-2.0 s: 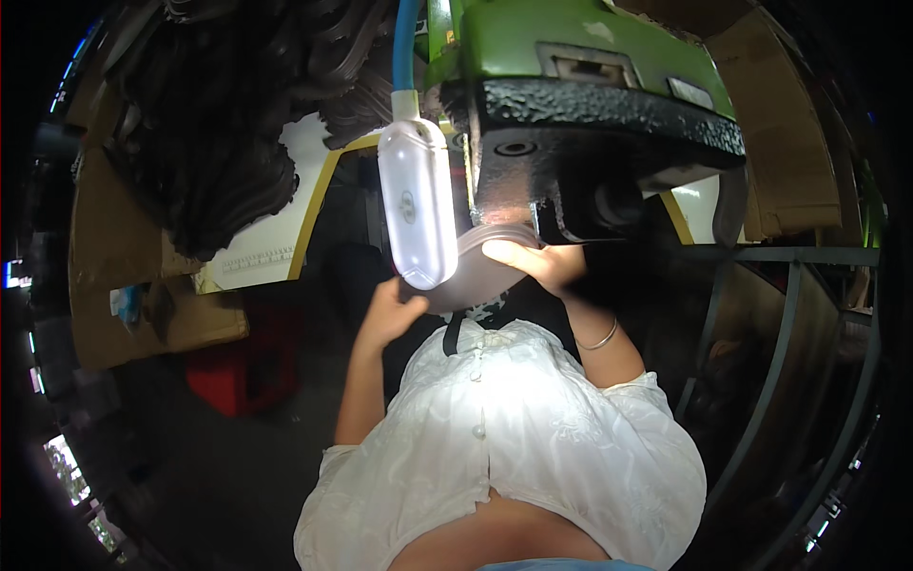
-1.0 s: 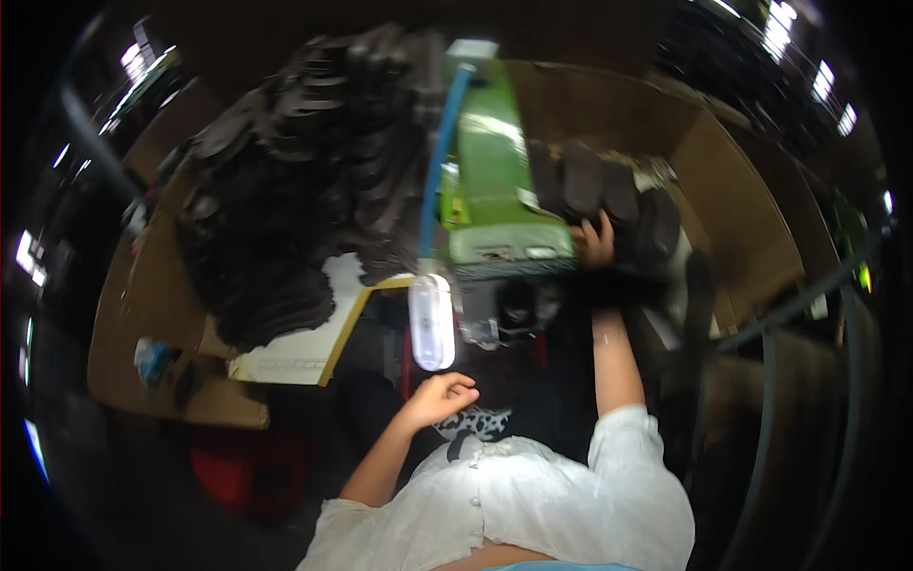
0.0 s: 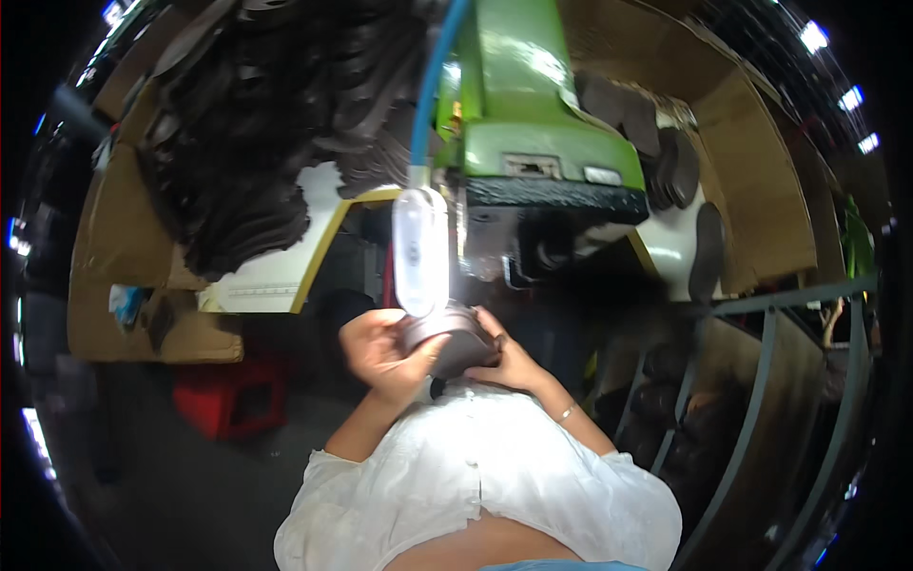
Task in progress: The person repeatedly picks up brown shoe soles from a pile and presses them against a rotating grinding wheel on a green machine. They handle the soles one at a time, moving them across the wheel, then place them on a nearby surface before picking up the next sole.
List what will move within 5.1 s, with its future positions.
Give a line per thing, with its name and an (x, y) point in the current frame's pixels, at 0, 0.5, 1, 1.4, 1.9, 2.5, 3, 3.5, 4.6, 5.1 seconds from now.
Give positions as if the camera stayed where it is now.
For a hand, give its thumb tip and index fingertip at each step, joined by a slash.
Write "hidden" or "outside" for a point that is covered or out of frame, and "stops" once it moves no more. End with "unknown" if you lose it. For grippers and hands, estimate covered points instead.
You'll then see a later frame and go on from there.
brown shoe sole: (449, 340) (500, 327) (520, 314) (470, 314) (507, 329) (526, 312) (438, 308) (509, 332) hidden (651, 123)
brown shoe sole: hidden hidden hidden hidden hidden hidden hidden hidden (195, 31) (270, 254)
left hand: (441, 336)/(382, 316) (498, 312)/(500, 301) (466, 316)/(468, 293) (406, 339)/(410, 320) (506, 299)/(506, 289) (467, 317)/(469, 299) (358, 302)/(366, 292) (511, 381)/(522, 364) (205, 41)/(154, 50) (236, 316)/(178, 295)
right hand: (472, 369)/(475, 320) (479, 384)/(475, 366) (620, 321)/(613, 284) (522, 312)/(520, 286) (515, 295)/(507, 263) (628, 261)/(621, 240) (519, 300)/(509, 265) (494, 295)/(492, 275) (565, 256)/(571, 231) (523, 323)/(527, 291)

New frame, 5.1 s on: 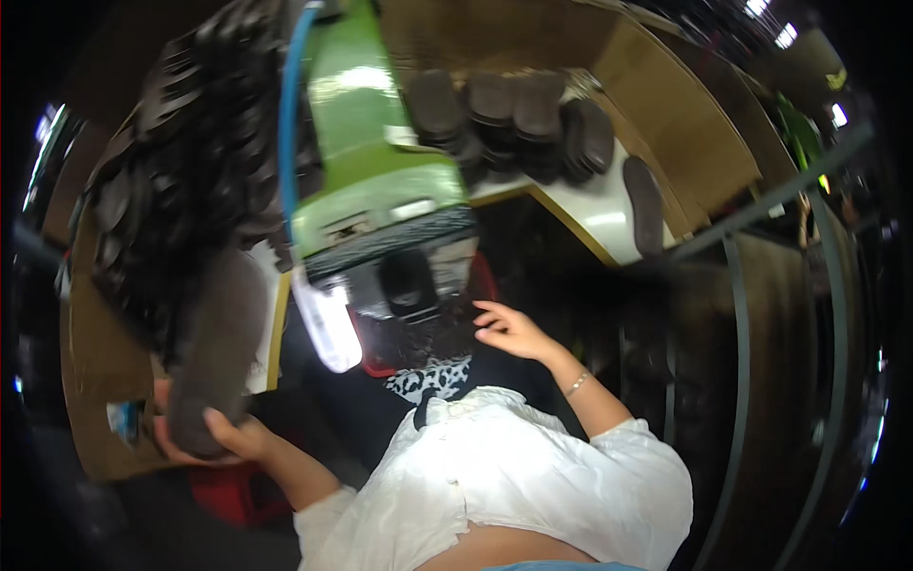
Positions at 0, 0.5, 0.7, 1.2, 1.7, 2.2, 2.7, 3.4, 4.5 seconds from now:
brown shoe sole: (221, 350) (469, 342) (478, 353) (441, 336) (434, 355) (474, 352) (431, 347) (450, 356) (642, 191)
left hand: (210, 411)/(159, 405) (462, 317)/(460, 310) (442, 336)/(447, 331) (375, 355)/(369, 338) (428, 398)/(430, 376) (426, 336)/(430, 330) (360, 374)/(361, 364) (486, 394)/(481, 368) (516, 143)/(511, 152)
right hand: (482, 336)/(478, 305) (461, 397)/(454, 375) (528, 383)/(526, 368) (529, 289)/(523, 267) (427, 328)/(421, 304) (518, 386)/(506, 372) (486, 303)/(478, 275) (413, 341)/(414, 313) (647, 192)/(645, 192)

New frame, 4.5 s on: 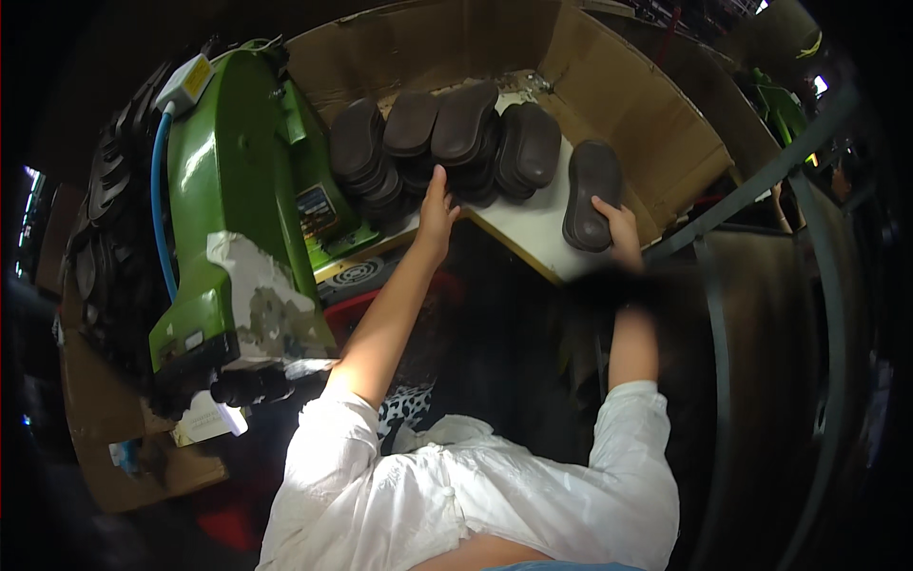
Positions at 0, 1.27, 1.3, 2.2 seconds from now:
brown shoe sole: (464, 120) (505, 138) (506, 139) (748, 348)
brown shoe sole: (592, 196) (550, 146) (551, 147) (739, 378)
stack of brown shoe soles: (496, 150) (519, 164) (519, 165) (747, 367)
left hand: (435, 170)/(441, 176) (500, 141)/(507, 157) (503, 139)/(513, 157) (710, 312)/(695, 303)
right hand: (596, 196)/(598, 196) (568, 148)/(553, 155) (565, 151)/(551, 156) (761, 409)/(747, 361)

